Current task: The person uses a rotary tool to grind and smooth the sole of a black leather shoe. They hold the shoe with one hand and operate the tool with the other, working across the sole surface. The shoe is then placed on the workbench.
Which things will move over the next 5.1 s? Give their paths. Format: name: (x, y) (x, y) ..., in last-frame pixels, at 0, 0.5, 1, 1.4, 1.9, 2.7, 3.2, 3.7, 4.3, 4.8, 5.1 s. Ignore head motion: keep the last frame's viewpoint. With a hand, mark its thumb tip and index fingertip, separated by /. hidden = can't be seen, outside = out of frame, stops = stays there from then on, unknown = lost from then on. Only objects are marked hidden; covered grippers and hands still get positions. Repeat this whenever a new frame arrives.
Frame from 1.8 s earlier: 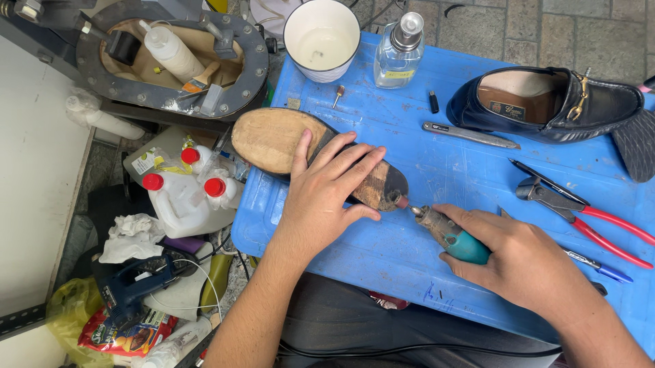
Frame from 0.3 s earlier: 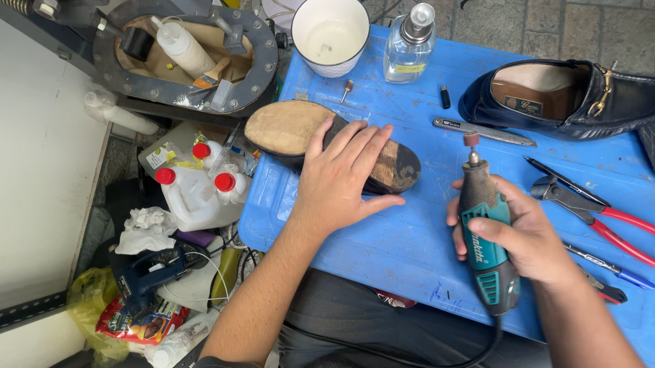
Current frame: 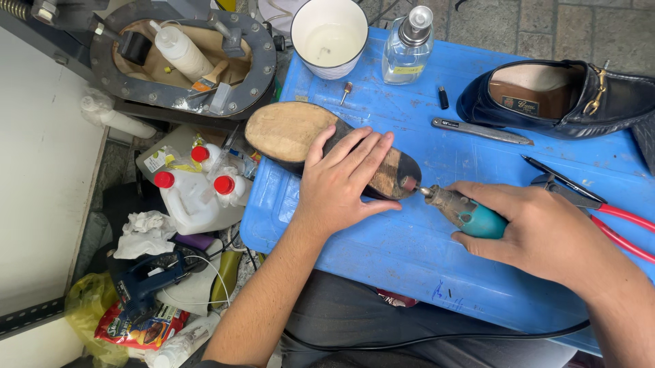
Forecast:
teal corded rotary tool: (481, 220) (473, 225) (471, 222) (471, 223) (464, 232) (474, 230) (472, 234) (466, 235) (478, 228) (475, 233) (480, 234)
right hand: (458, 244)/(459, 188) (453, 246)/(451, 195) (457, 243)/(449, 191) (453, 244)/(448, 188) (450, 249)/(441, 201) (457, 248)/(453, 199) (455, 252)/(450, 204) (453, 253)/(445, 201) (467, 247)/(458, 195) stops

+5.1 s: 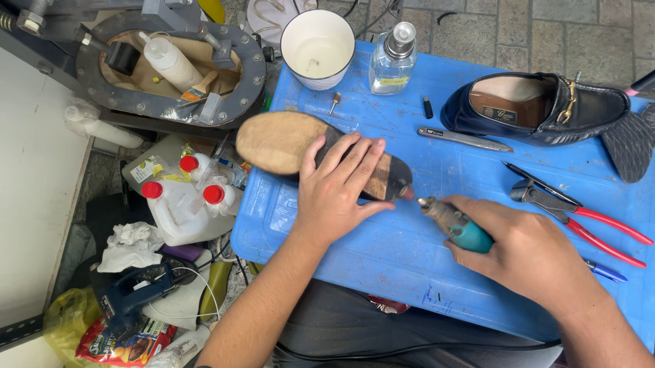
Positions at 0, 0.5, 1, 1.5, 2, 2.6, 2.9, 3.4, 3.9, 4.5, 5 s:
teal corded rotary tool: (468, 234) (483, 206) (482, 240) (474, 237) (469, 239) (472, 236) (471, 235) (463, 230) (462, 227) (465, 230) (460, 235)
left hand: (394, 208)/(381, 139) (402, 185)/(370, 126) (400, 183)/(367, 126) (400, 185)/(368, 126) (401, 183)/(367, 125) (400, 184)/(367, 127) stops
right hand: (452, 253)/(449, 196) (455, 226)/(463, 170) (460, 242)/(447, 197) (457, 235)/(444, 191) (452, 237)/(440, 194) (455, 234)/(443, 193) (453, 233)/(440, 193) (446, 227)/(435, 184) (448, 228)/(437, 185) (450, 231)/(439, 190) (443, 235)/(433, 191)

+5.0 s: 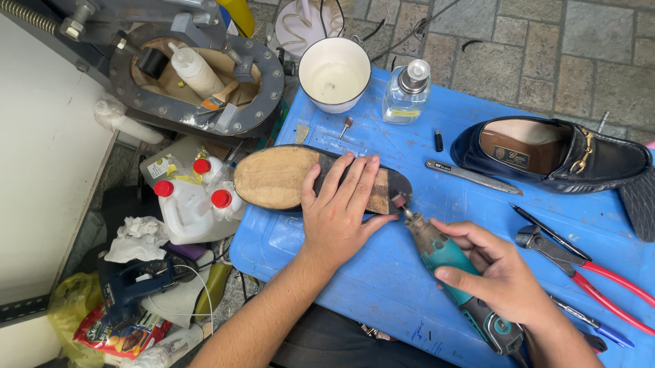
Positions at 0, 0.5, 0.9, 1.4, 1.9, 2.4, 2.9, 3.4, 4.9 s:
teal corded rotary tool: (458, 276) (473, 274) (470, 281) (471, 283) (469, 278) (472, 284) (472, 279) (472, 276) (467, 280)
right hand: (441, 274)/(436, 227) (458, 274)/(451, 227) (452, 278)/(443, 232) (453, 281)/(442, 237) (453, 276)/(443, 229) (455, 283)/(444, 237) (456, 279)/(445, 233) (456, 276)/(446, 233) (451, 279)/(440, 237)

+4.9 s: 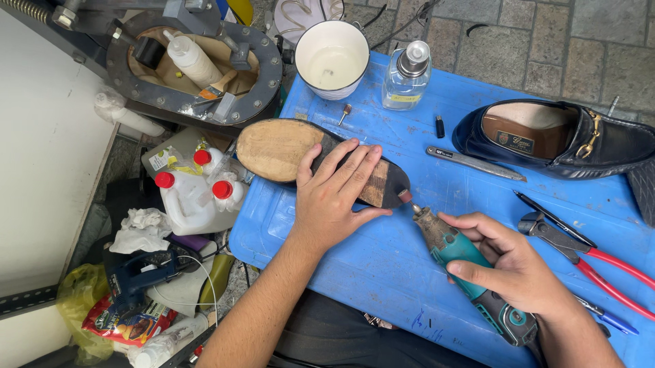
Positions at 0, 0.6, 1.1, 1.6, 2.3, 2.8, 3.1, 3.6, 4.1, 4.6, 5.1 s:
black leather shoe with exposed tan sole: (322, 163) (324, 163) (323, 167) (315, 191) (316, 187) (319, 177) (320, 172) (332, 205) stops
teal corded rotary tool: (468, 269) (477, 266) (491, 255) (486, 257) (483, 261) (483, 261) (485, 262) (466, 270) (447, 265) (437, 266) (444, 260)
left hand: (391, 214)/(377, 149) (394, 218)/(380, 153) (399, 232)/(404, 191) (400, 244)/(382, 210) (382, 209)/(377, 203) (383, 233)/(378, 171) (357, 218)/(364, 155) (389, 204)/(356, 147) (370, 222)/(359, 148) (369, 221)/(350, 147) (370, 218)/(348, 145)
right hand: (451, 269)/(441, 226) (464, 267)/(452, 220) (493, 240)/(475, 197) (481, 249)/(465, 197) (480, 251)/(461, 201) (477, 250)/(459, 201) (479, 251)/(460, 203) (447, 265)/(443, 209) (425, 261)/(424, 210) (416, 264)/(415, 214) (416, 256)/(415, 204)

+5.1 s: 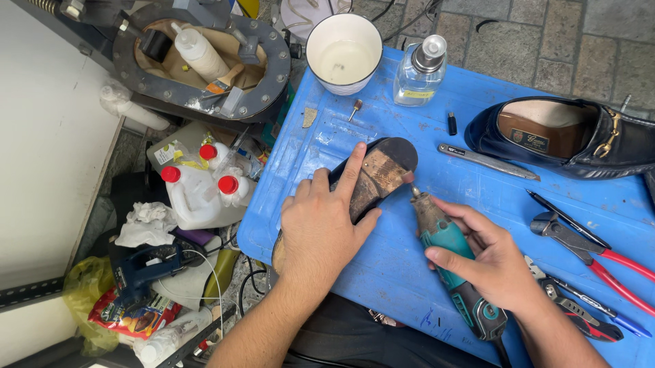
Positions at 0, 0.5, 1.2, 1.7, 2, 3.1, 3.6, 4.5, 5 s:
teal corded rotary tool: (454, 260) (448, 263) (439, 271) (441, 273) (441, 275) (451, 269) (450, 271) (457, 265) (444, 272)
right hand: (426, 255)/(425, 203) (425, 261)/(424, 208) (417, 269)/(415, 218) (418, 272)/(416, 221) (418, 273)/(414, 220) (424, 264)/(424, 212) (429, 266)/(423, 216) (435, 260)/(429, 212) (421, 270)/(417, 220)

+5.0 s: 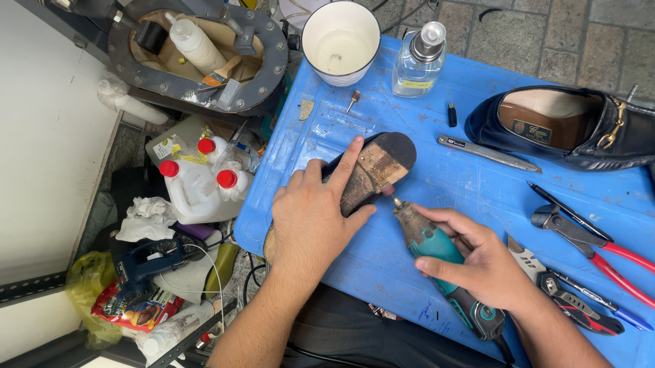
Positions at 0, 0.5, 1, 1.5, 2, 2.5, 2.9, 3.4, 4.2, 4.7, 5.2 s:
right hand: (421, 264)/(417, 212) (417, 267)/(412, 214) (419, 268)/(414, 217) (428, 257)/(423, 209) (425, 251)/(422, 204) (419, 254)/(418, 201) (420, 255)/(418, 208) (413, 260)/(409, 209) (419, 247)/(418, 195) (413, 256)/(409, 208) (411, 258)/(407, 208)

